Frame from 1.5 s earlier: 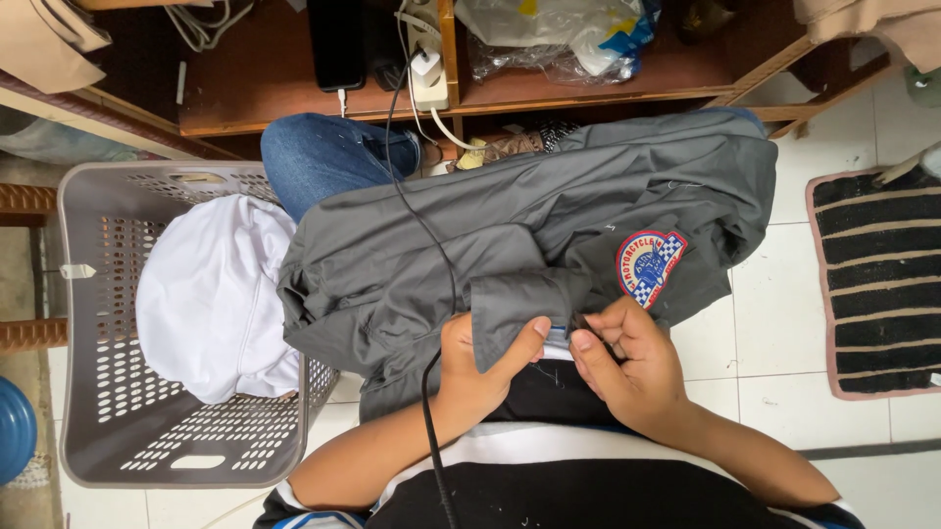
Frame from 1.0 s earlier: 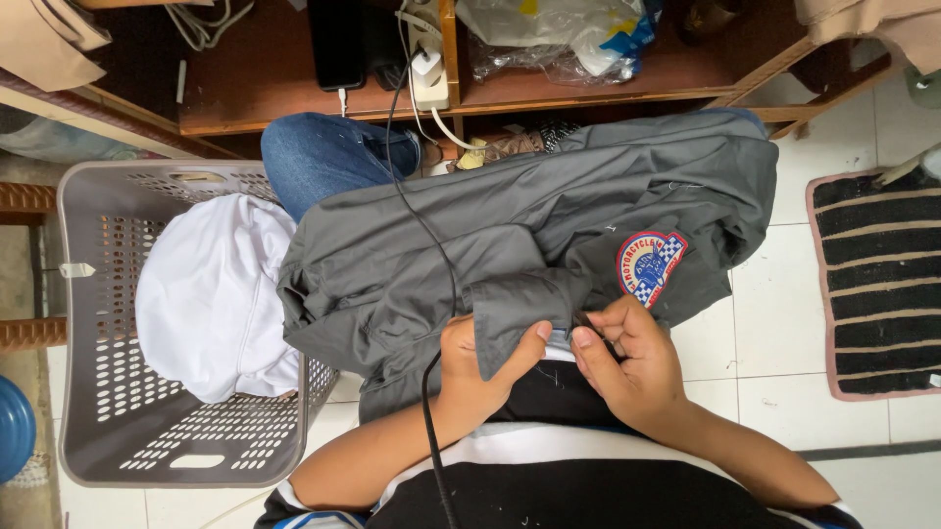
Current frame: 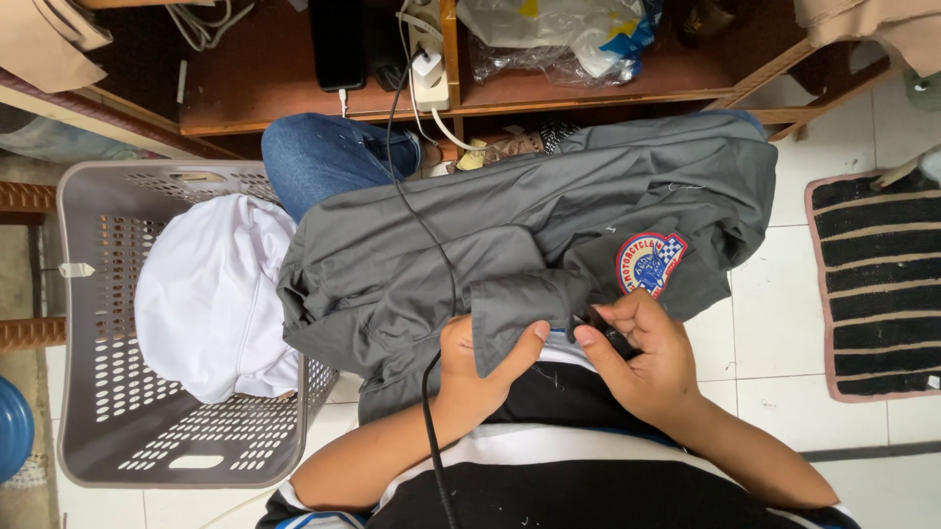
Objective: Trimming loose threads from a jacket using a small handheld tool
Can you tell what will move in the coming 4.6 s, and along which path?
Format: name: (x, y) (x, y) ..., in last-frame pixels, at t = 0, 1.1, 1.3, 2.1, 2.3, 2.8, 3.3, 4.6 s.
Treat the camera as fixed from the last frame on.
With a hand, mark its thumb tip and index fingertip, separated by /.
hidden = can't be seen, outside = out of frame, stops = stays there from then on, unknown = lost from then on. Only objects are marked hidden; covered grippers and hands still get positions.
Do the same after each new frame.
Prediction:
small black thread snips: (610, 335) (616, 326) (614, 325) (614, 323) (614, 323) (634, 331) (609, 332) (639, 333)
right hand: (584, 329)/(597, 315) (581, 330)/(596, 316) (580, 329)/(593, 315) (577, 326)/(592, 311) (576, 323)/(591, 309) (577, 326)/(585, 310) (580, 311)/(577, 321) (613, 326)/(603, 348)

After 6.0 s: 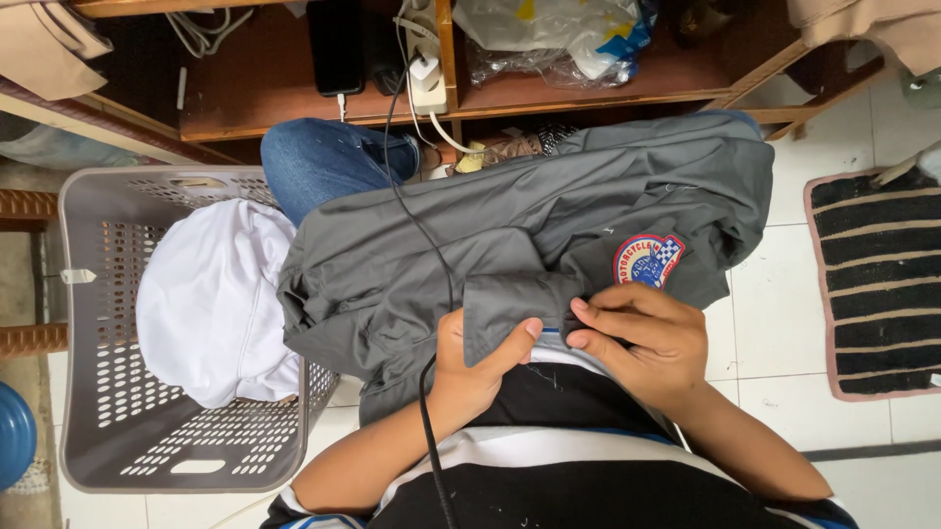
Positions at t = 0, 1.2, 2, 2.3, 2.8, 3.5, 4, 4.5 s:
grey jacket with patch: (535, 245) (534, 246) (523, 250) (516, 254) (512, 276) (511, 269) (526, 268) (527, 276)
small black thread snips: (623, 339) (616, 311) (608, 334) (666, 368) (610, 400) (613, 367) (615, 346) (639, 333)
left hand: (538, 319)/(522, 354) (545, 334)/(525, 362) (493, 320)/(538, 352) (481, 324)/(517, 352) (475, 356)/(509, 387) (473, 358)/(516, 391) (485, 346)/(537, 367) (495, 351)/(540, 378)
right hand: (568, 329)/(574, 313) (551, 334)/(568, 286) (527, 364)/(551, 311) (645, 362)/(634, 353) (552, 400)/(542, 407) (561, 348)/(545, 351) (566, 327)/(568, 328) (608, 329)/(597, 332)

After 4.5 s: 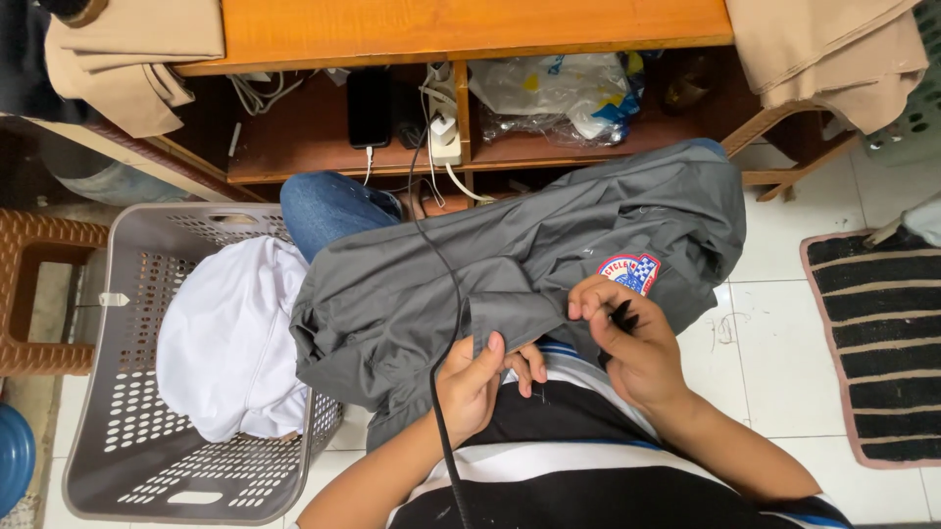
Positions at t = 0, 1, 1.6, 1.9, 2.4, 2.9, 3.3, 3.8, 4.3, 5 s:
grey jacket with patch: (525, 270) (524, 271) (526, 265) (524, 263) (526, 259) (521, 252) (523, 253) (521, 257) stops
small black thread snips: (620, 317) (619, 341) (604, 335) (622, 314) (612, 350) (609, 359) (616, 353) (625, 345) hidden hidden
left hand: (496, 335)/(536, 367) (492, 344)/(520, 357) (534, 345)/(499, 370) (522, 337)/(532, 324) (524, 329)/(531, 301) (530, 347)/(533, 304) (532, 347)/(533, 307) (538, 351)/(542, 312) (534, 345)/(532, 326) (535, 347)/(534, 332)
right hand: (594, 313)/(585, 320) (580, 319)/(574, 315) (561, 330)/(548, 335) (579, 315)/(590, 271) (571, 343)/(581, 329) (564, 350)/(571, 338) (559, 356)/(571, 338) (576, 335)/(583, 321) (560, 346)/(569, 334) (555, 346)/(563, 332)

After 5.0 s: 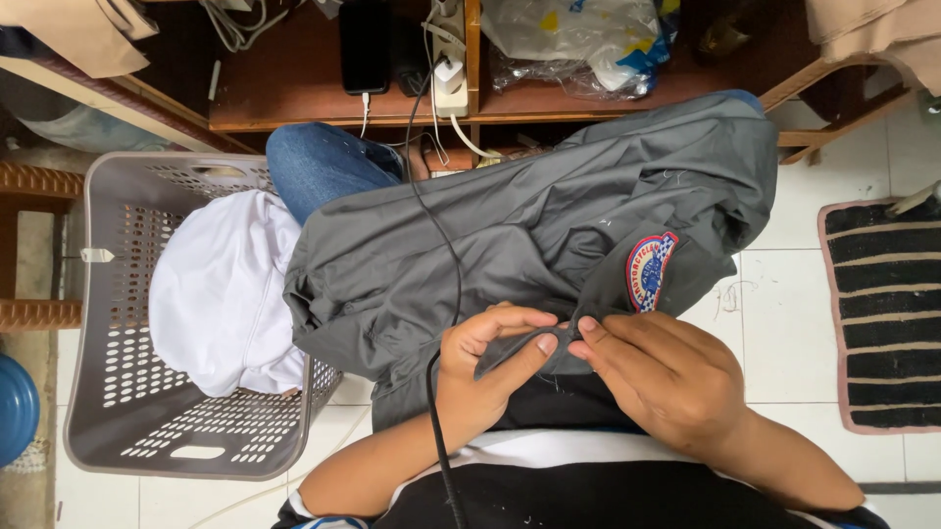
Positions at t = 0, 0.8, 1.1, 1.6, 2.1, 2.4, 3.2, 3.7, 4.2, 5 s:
small black thread snips: hidden hidden hidden (648, 345) (699, 299) (679, 288) (647, 403) (643, 341) (620, 335) (620, 351)
left hand: (553, 342)/(553, 324) (551, 342)/(548, 325) (549, 342)/(545, 321) (563, 352)/(555, 321) (556, 344)/(553, 328) (544, 330)/(558, 317) (582, 367)/(541, 357) (577, 359)/(571, 347) (574, 348)/(558, 345) (580, 337)/(571, 346)
right hand: (576, 343)/(588, 329) (573, 348)/(583, 328) (580, 346)/(584, 335) (580, 371)/(579, 304) (682, 274)/(666, 288) (650, 296)/(624, 264) (597, 349)/(600, 356) (575, 335)/(581, 329) (570, 330)/(571, 324) (591, 342)/(589, 324)

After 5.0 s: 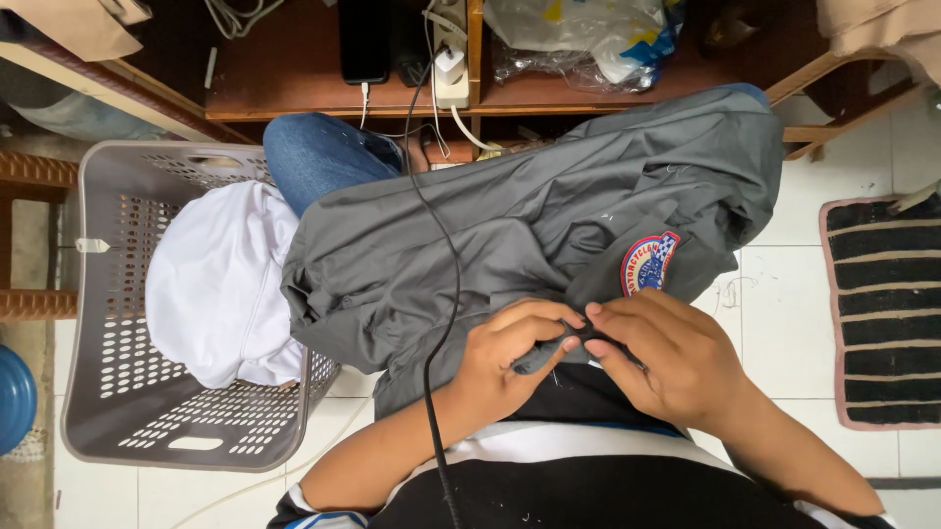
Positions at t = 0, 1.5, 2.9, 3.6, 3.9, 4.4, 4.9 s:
small black thread snips: (620, 350) hidden (624, 342) (636, 308) (634, 312) (642, 356) (654, 346)
left hand: (580, 335)/(571, 345) (573, 347)/(573, 342) (588, 348)/(573, 343) (553, 320)/(563, 316) (576, 347)/(578, 319) (564, 326)/(569, 327) (564, 330)/(565, 329)
right hand: (592, 340)/(590, 321) (586, 333)/(586, 328) (579, 333)/(573, 346) (590, 304)/(586, 311) (588, 304)/(592, 322) (598, 334)/(584, 333) (612, 317)/(596, 328)

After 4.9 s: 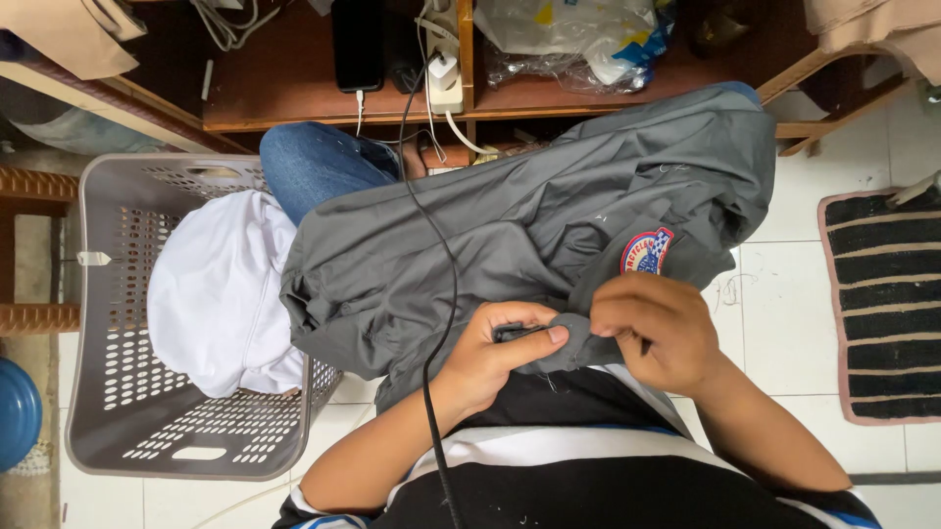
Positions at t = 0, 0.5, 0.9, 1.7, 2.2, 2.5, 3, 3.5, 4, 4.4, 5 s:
small black thread snips: (645, 344) (714, 301) (652, 296) hidden hidden (636, 324) (626, 302) (706, 290) (664, 368) (642, 367) (619, 366)
left hand: (557, 331)/(558, 329) (565, 330)/(562, 332) (545, 314)/(545, 308) (533, 309)/(537, 301) (534, 310)/(537, 304) (535, 314)/(535, 308) (552, 323)/(551, 324) (549, 324)/(546, 324) (559, 353)/(553, 334) (553, 349)/(552, 331) (563, 350)/(554, 327)
right hand: (602, 316)/(588, 328) (697, 297)/(698, 299) (647, 293)/(638, 267) (572, 314)/(571, 314) (572, 311)/(568, 312) (589, 308)/(589, 297) (576, 297)/(578, 299) (724, 251)/(684, 277) (600, 381)/(609, 351) (599, 335)/(589, 334) (598, 332)/(578, 358)

